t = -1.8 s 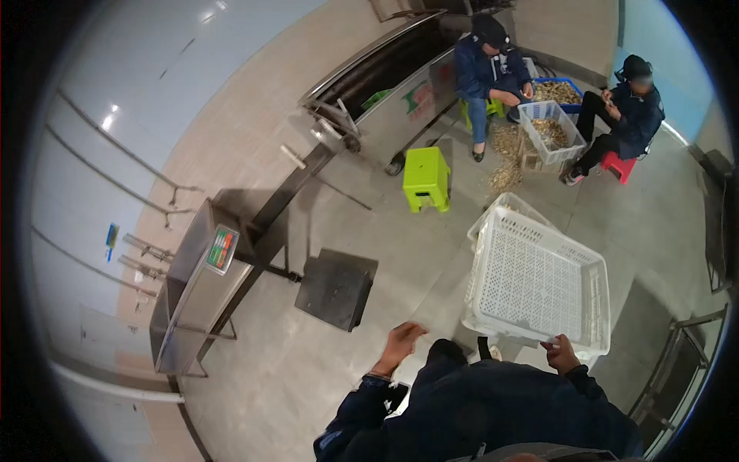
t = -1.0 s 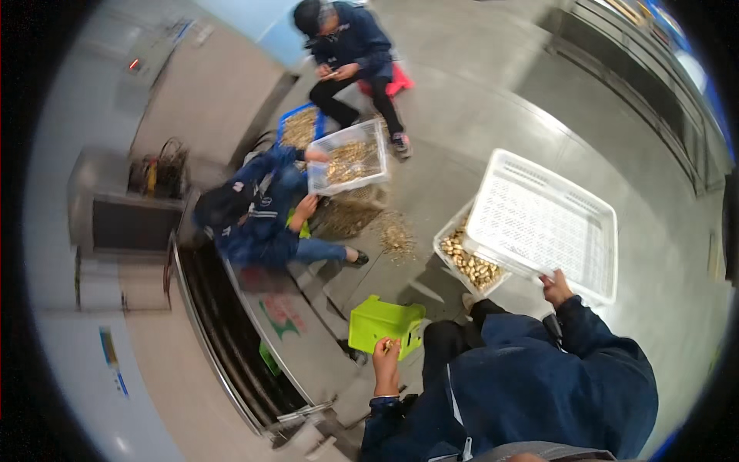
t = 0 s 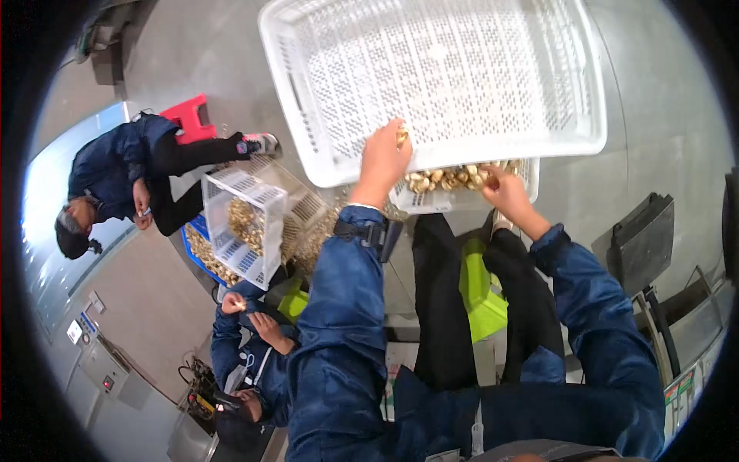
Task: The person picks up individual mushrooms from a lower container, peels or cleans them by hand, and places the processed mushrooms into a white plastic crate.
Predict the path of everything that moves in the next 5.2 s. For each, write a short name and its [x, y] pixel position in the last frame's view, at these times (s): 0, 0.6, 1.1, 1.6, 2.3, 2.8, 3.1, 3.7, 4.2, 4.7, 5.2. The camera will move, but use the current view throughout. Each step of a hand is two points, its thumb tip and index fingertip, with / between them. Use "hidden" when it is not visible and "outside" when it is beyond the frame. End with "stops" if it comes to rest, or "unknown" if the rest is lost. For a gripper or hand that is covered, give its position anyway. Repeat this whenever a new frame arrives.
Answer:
large white plastic crate: [433, 75] [433, 75] [433, 75] [433, 75] [433, 75] [432, 52] [436, 67] [400, 108] [416, 116] [419, 130] [419, 130]
white basket of mushrooms: [462, 185] [462, 185] [462, 185] [462, 185] [462, 185] [472, 157] [478, 160] [452, 181] [455, 177] [457, 205] [457, 205]
small peeling knife: hidden [468, 184] [488, 214] [441, 315] [560, 163] hidden hidden hidden hidden [456, 207] [436, 307]
mushroom: [401, 136] [390, 148] stops
mushroom: hidden hidden [427, 176] [404, 304] [385, 232] hidden hidden hidden hidden [410, 227] [423, 308]
left hand: [403, 140]/[395, 122] [432, 190]/[432, 182] [430, 183]/[426, 172] [394, 310]/[399, 295] [382, 225]/[377, 217] [404, 157]/[411, 154] [414, 158]/[419, 154] [395, 193]/[397, 186] [397, 194]/[394, 187] [405, 223]/[406, 222] [426, 311]/[422, 298]
right hand: [479, 187]/[482, 168] [475, 188]/[473, 182] [494, 219]/[493, 204] [450, 320]/[443, 309] [566, 165]/[562, 161] [540, 126]/[535, 124] [540, 135]/[534, 132] [519, 159]/[511, 156] [533, 143]/[524, 138] [464, 208]/[460, 209] [440, 310]/[443, 304]

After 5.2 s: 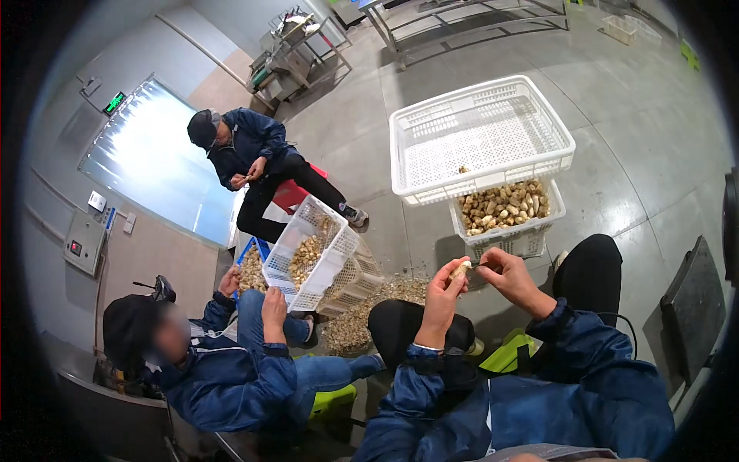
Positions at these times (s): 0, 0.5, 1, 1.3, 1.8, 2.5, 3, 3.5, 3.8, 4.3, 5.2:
small peeling knife: [475, 264] [475, 260] [478, 268] [480, 265] [479, 267] [473, 273] [481, 272] [498, 257] [500, 258] [497, 259] [497, 247]
mushroom: [460, 271] [458, 273] [463, 274] [467, 271] [463, 276] [461, 277] [467, 275] [475, 270] [427, 171] [476, 130] [476, 130]
left hand: [463, 274]/[462, 258] [465, 277]/[460, 262] [467, 278]/[468, 264] [464, 277]/[466, 265] [452, 273]/[460, 266] [450, 275]/[456, 268] [456, 270]/[464, 268] [464, 262]/[472, 260] [431, 180]/[433, 175] [484, 232]/[482, 229] [477, 253]/[483, 240]
right hand: [479, 269]/[483, 267] [478, 268]/[480, 268] [480, 268]/[478, 268] [481, 267]/[478, 268] [478, 271]/[474, 272] [475, 275]/[475, 275] [481, 273]/[478, 269] [499, 258]/[502, 266] [504, 262]/[508, 268] [503, 263]/[507, 260] [500, 249]/[496, 251]

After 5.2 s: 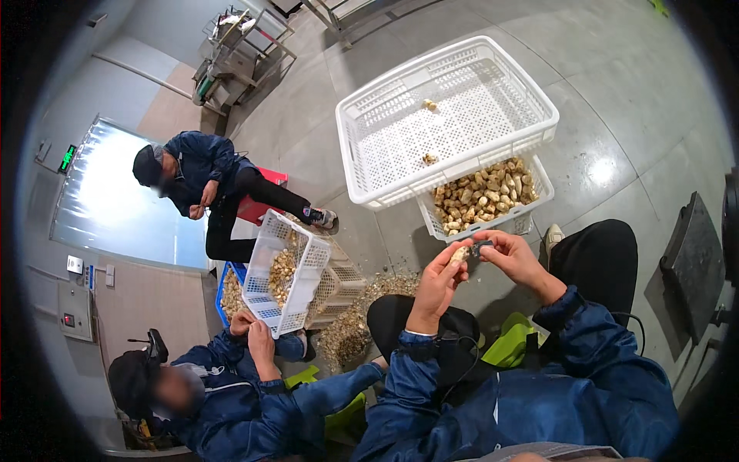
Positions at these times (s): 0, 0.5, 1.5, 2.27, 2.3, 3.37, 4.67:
small peeling knife: [480, 246] [472, 262] [470, 266] [468, 261] [474, 253] [473, 257] [476, 259]
mushroom: [460, 254] [458, 262] [457, 265] [455, 264] [456, 264] [454, 272] [458, 273]
left hand: [457, 259]/[463, 240] [453, 268]/[455, 250] [449, 273]/[453, 255] [449, 265]/[455, 252] [448, 265]/[456, 253] [443, 264]/[454, 260] [448, 263]/[460, 265]
right hand: [483, 250]/[479, 251] [475, 260]/[472, 258] [474, 264]/[471, 262] [474, 261]/[476, 265] [475, 260]/[473, 261] [477, 261]/[474, 260] [481, 258]/[488, 266]

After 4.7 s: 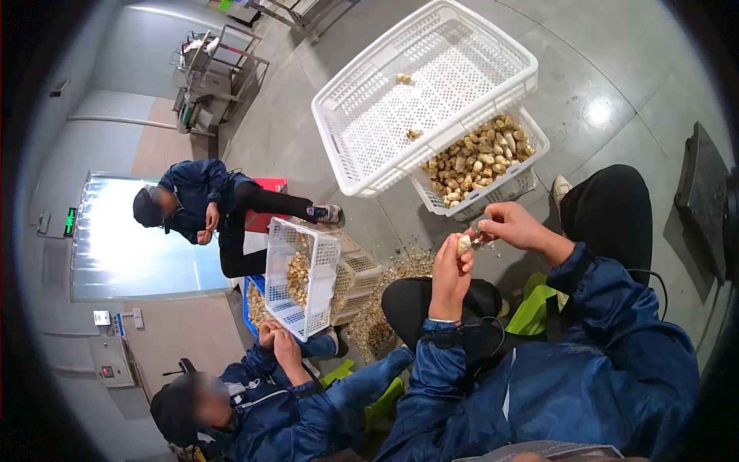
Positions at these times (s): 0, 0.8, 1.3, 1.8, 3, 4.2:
small peeling knife: [476, 228] [481, 228] [482, 232] [485, 232] [491, 219] [493, 213]
mushroom: [464, 244] [394, 80] stops
left hand: [448, 236]/[461, 236] [460, 170]/[453, 166] [484, 166]/[488, 161] [486, 167]/[490, 161] [482, 231]/[472, 214] [481, 239]/[467, 217]
right hand: [480, 226]/[490, 233] [484, 232]/[491, 230] [484, 238]/[492, 235] [487, 237]/[493, 235] [495, 224]/[493, 223] [496, 218]/[495, 222]

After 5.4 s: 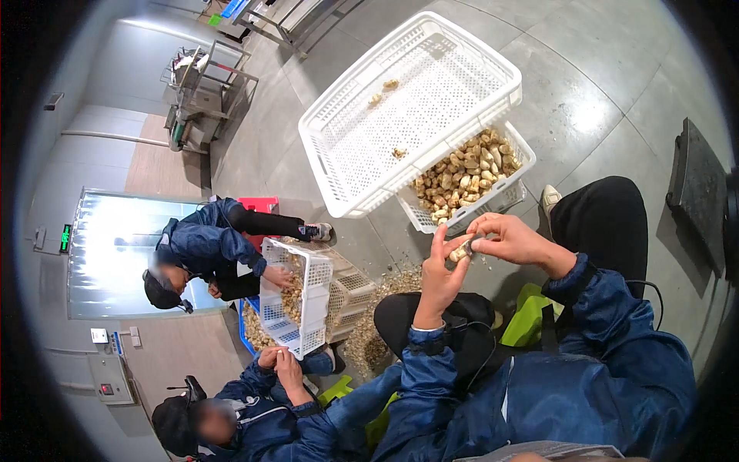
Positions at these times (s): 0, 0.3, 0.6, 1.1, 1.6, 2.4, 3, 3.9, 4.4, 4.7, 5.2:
small peeling knife: [476, 240] [473, 235] [474, 231] [474, 227] [471, 230] [473, 226] [474, 257] [478, 231] [473, 241] stops
mushroom: [460, 252] [459, 245] [460, 243] [460, 240] [458, 247] [450, 252] [368, 109] stops
mushroom: hidden hidden hidden hidden hidden hidden hidden [439, 232] [446, 248] [453, 245] [452, 247]
left hand: [468, 256]/[444, 223] [461, 251]/[461, 233] [455, 248]/[459, 233] [449, 243]/[456, 230] [446, 243]/[457, 235] [435, 241]/[448, 238] [467, 180]/[460, 184] [445, 236]/[435, 212] [455, 250]/[448, 233] [456, 249]/[452, 233] [450, 245]/[451, 239]
right hand: [476, 243]/[478, 240] [477, 231]/[482, 237] [478, 233]/[474, 235] [478, 231]/[475, 234] [477, 236]/[480, 237] [481, 228]/[485, 229] [480, 264]/[482, 259] [480, 236]/[486, 237] [476, 245]/[466, 236] [476, 242]/[468, 233] [475, 238]/[471, 242]

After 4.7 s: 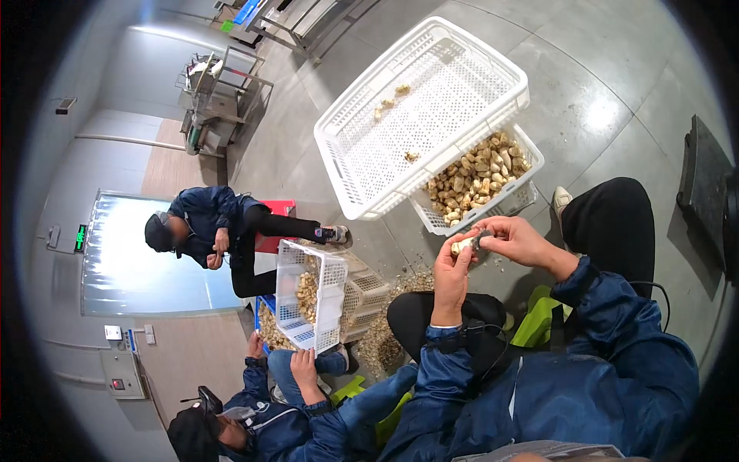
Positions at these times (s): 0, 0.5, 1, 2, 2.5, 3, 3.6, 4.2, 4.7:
small peeling knife: [480, 238] [478, 239] [478, 242] [484, 232] [481, 236] [481, 241] [480, 235] [489, 232] [481, 223]
left hand: [465, 248]/[461, 233] [459, 244]/[460, 238] [456, 244]/[460, 237] [462, 248]/[465, 235] [463, 245]/[469, 233] [461, 244]/[467, 233] [457, 246]/[466, 238] [441, 236]/[450, 233] [455, 217]/[462, 215]
right hand: [484, 241]/[476, 233] [482, 237]/[479, 241] [482, 243]/[479, 241] [488, 235]/[484, 236] [484, 236]/[480, 235] [485, 240]/[480, 236] [488, 243]/[487, 239] [493, 236]/[497, 232] [488, 238]/[488, 229]

